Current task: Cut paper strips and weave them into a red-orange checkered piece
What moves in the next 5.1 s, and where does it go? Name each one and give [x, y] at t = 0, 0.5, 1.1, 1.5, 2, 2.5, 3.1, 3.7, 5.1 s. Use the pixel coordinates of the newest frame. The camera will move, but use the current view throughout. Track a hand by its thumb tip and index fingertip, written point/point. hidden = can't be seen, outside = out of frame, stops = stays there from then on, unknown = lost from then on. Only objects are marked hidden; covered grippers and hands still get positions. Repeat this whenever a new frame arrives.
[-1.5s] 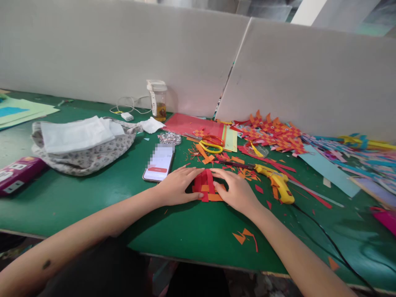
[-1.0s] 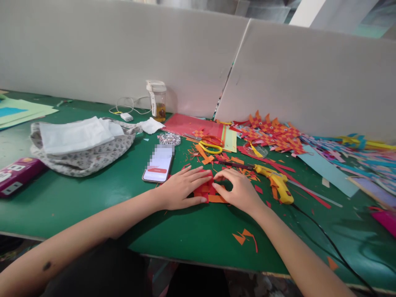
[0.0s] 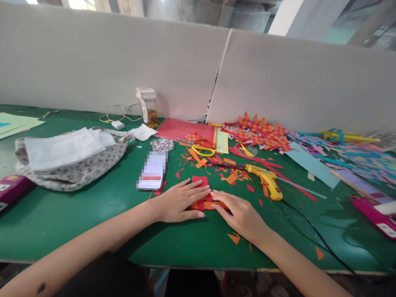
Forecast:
orange paper strip: hidden hidden [206, 141] [222, 152] [218, 154] [198, 178] [199, 178] [198, 175] [196, 183]
left hand: [203, 218]/[214, 192] [202, 220]/[212, 193] [203, 211]/[212, 188] [183, 180]/[200, 168] [185, 179]/[182, 176] [190, 180]/[192, 162] [192, 184]/[190, 179] [187, 180]/[190, 174] [190, 180]/[195, 174]
right hand: [216, 205]/[211, 198] [216, 192]/[211, 187] [218, 147]/[219, 142] [229, 153]/[229, 141] [226, 157]/[223, 149] [214, 176]/[207, 179] [216, 179]/[209, 178] [214, 177]/[211, 176] [205, 188]/[203, 187]

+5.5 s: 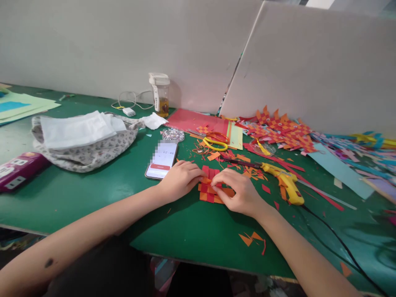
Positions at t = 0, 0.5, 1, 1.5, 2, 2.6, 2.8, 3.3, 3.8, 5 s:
red-orange woven paper piece: [212, 187] [212, 188] [214, 191] [212, 187] [211, 184] [212, 178] [213, 179] [216, 187] [218, 190] [218, 192]
orange paper strip: [209, 181] [209, 181] [212, 183] [215, 184] [217, 182] [213, 180] [212, 179] [209, 178] [213, 183] [214, 181]
left hand: [202, 177]/[206, 177] [200, 176]/[204, 178] [199, 178]/[205, 178] [198, 181]/[207, 186] [195, 184]/[210, 180] [203, 181]/[207, 179] [206, 183]/[213, 171] [198, 176]/[204, 152] [197, 177]/[208, 163] [202, 184]/[200, 174]
right hand: [218, 187]/[215, 188] [218, 189]/[215, 185] [222, 173]/[221, 161] [216, 205]/[205, 199] [216, 201]/[208, 189] [213, 198]/[210, 181] [217, 182]/[216, 178] [225, 176]/[221, 170] [229, 173]/[228, 174] [207, 178]/[210, 176]

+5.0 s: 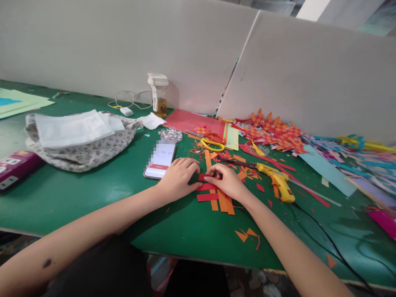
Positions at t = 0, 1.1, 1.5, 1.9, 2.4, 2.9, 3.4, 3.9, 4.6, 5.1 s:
orange paper strip: [211, 181] [212, 179] [211, 179] [212, 179] [213, 186] [213, 190] [214, 189] [209, 182] [211, 188] [211, 188]
left hand: [200, 183]/[198, 174] [201, 184]/[205, 182] [201, 184]/[206, 181] [202, 184]/[207, 178] [199, 184]/[211, 168] [207, 196]/[206, 198] [199, 191]/[217, 187] [198, 184]/[209, 192] [198, 183]/[213, 185] [196, 183]/[215, 187]
right hand: [205, 177]/[207, 176] [217, 176]/[219, 167] [218, 176]/[218, 170] [219, 177]/[214, 163] [220, 178]/[214, 173] [221, 177]/[215, 178] [221, 177]/[219, 177] [199, 204]/[204, 195] [219, 185]/[218, 183] [209, 195]/[207, 197]

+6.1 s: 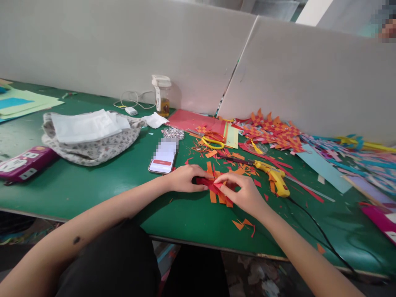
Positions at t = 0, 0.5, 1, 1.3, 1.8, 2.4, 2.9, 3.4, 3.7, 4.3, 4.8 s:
red-orange woven paper piece: [215, 186] [218, 186] [218, 187] [219, 187] [219, 188] [217, 188] [217, 186] [218, 184] [218, 185] [218, 221] [226, 164]
left hand: [206, 189]/[215, 180] [207, 183]/[214, 181] [208, 186]/[215, 182] [208, 187]/[210, 188] [206, 178]/[209, 174] [206, 182]/[210, 178] [210, 193]/[211, 177] [207, 190]/[215, 188] [205, 186]/[212, 188] [204, 180]/[207, 181] [207, 170]/[208, 151]
right hand: [219, 185]/[216, 186] [231, 190]/[232, 190] [230, 191]/[230, 190] [231, 194]/[232, 177] [237, 203]/[237, 196] [235, 195]/[235, 191] [230, 193]/[228, 190] [221, 211]/[216, 198] [220, 226]/[213, 206] [252, 270]/[237, 261] [243, 164]/[250, 160]

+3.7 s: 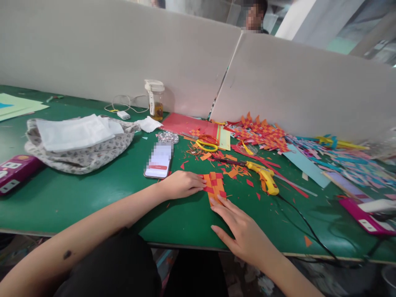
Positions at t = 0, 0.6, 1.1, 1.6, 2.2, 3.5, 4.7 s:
red-orange woven paper piece: [214, 186] [215, 223] [220, 166] [207, 162] [207, 165] [209, 165] [210, 166]
left hand: [201, 189]/[208, 190] [200, 183]/[203, 183] [203, 173]/[203, 154] [206, 166]/[200, 155] [203, 171]/[200, 158] [199, 158]/[200, 155] [181, 142]/[182, 148]
right hand: [217, 227]/[210, 208] [248, 267]/[235, 259] [236, 166]/[242, 161] [223, 162]/[225, 157] [215, 167]/[214, 165] stops

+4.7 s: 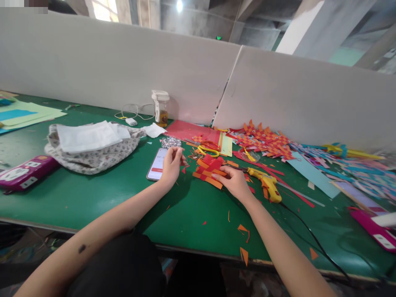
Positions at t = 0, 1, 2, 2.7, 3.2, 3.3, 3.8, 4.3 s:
red-orange woven paper piece: [210, 171] [204, 170] [203, 171] [210, 179] [211, 168] [210, 169] [209, 170] [215, 174]
left hand: [182, 147]/[182, 152] [204, 175]/[201, 166] [207, 168]/[206, 168] [210, 172]/[205, 175] [206, 170]/[202, 169] [204, 172]/[200, 169] [200, 176]/[200, 169] [205, 180]/[204, 174]
right hand: [213, 174]/[215, 171] [214, 173]/[215, 173] [214, 173]/[214, 174] [216, 172]/[216, 170] [218, 170]/[224, 161] [217, 171]/[222, 164] [213, 175]/[217, 164] [213, 177]/[216, 164]

